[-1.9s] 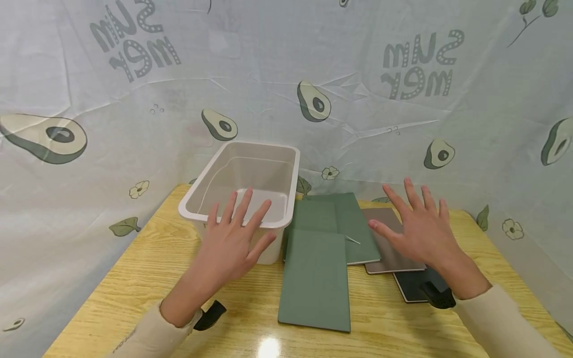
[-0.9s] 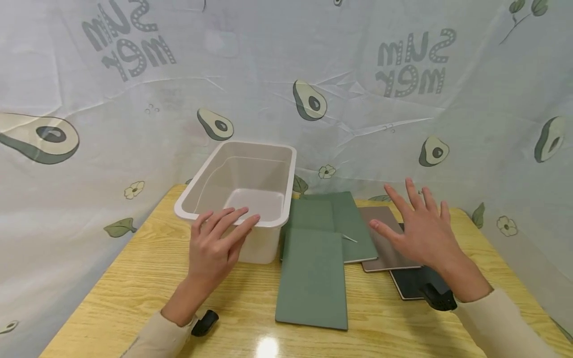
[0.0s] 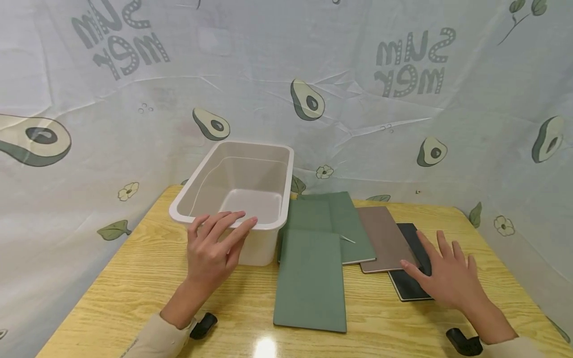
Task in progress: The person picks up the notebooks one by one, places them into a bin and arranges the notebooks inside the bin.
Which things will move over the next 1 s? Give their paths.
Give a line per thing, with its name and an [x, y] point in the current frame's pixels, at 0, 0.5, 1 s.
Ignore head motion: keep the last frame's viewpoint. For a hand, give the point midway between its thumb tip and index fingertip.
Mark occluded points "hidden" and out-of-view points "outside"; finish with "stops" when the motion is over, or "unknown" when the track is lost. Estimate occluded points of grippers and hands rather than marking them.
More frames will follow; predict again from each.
right hand: [402, 245] [403, 264] [405, 266]

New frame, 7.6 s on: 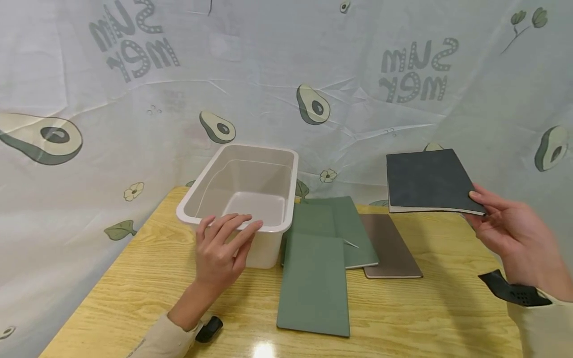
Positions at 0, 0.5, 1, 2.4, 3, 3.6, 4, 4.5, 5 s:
black notebook: hidden hidden hidden [265, 165] [250, 167] [246, 176] [244, 187] [249, 206] [258, 215]

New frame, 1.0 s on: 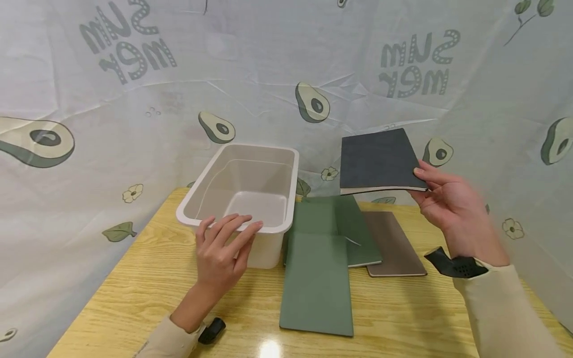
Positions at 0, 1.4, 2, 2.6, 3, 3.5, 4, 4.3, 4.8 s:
black notebook: hidden [264, 165] [248, 167] [245, 176] [244, 187] [249, 207] [259, 216] stops

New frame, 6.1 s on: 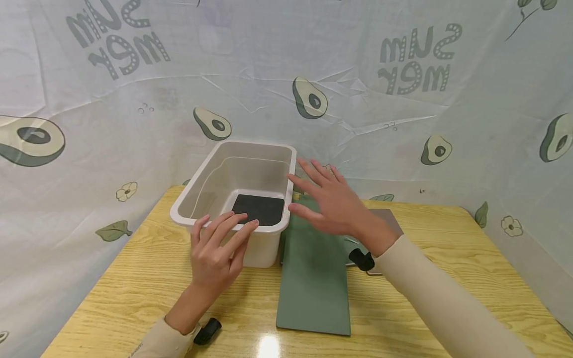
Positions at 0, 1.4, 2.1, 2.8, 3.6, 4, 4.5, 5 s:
right hand: [285, 192] [382, 213] [403, 214] [389, 221] [377, 246] [377, 247] [379, 243] [406, 229]

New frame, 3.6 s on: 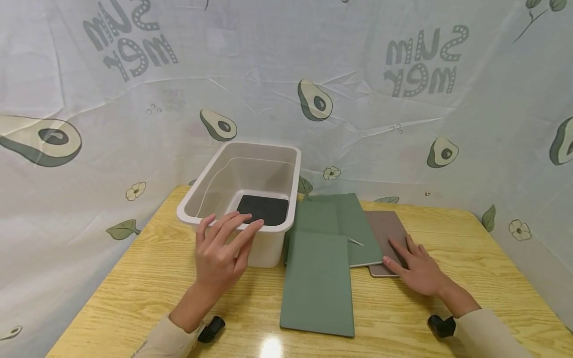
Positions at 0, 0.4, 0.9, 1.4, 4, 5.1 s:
brown notebook: [390, 241] [390, 241] [390, 241] [390, 241] [395, 238] [414, 221]
right hand: [381, 249] [381, 251] [384, 246] [411, 232] [407, 237] [435, 218]

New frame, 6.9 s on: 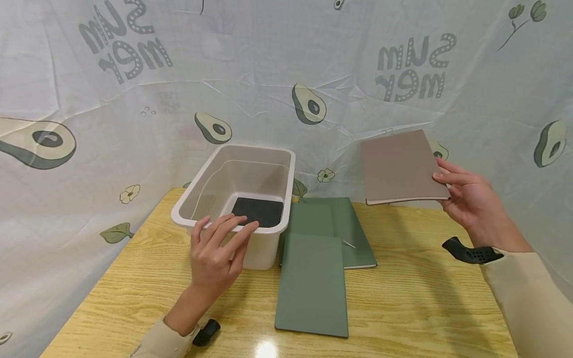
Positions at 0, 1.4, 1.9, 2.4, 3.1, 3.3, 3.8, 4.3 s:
brown notebook: [402, 168] [360, 165] [334, 162] [305, 164] [266, 170] [256, 173] [243, 176] [242, 178]
right hand: [429, 165] [383, 161] [356, 158] [325, 159] [285, 163] [276, 165] [261, 165] [258, 167]

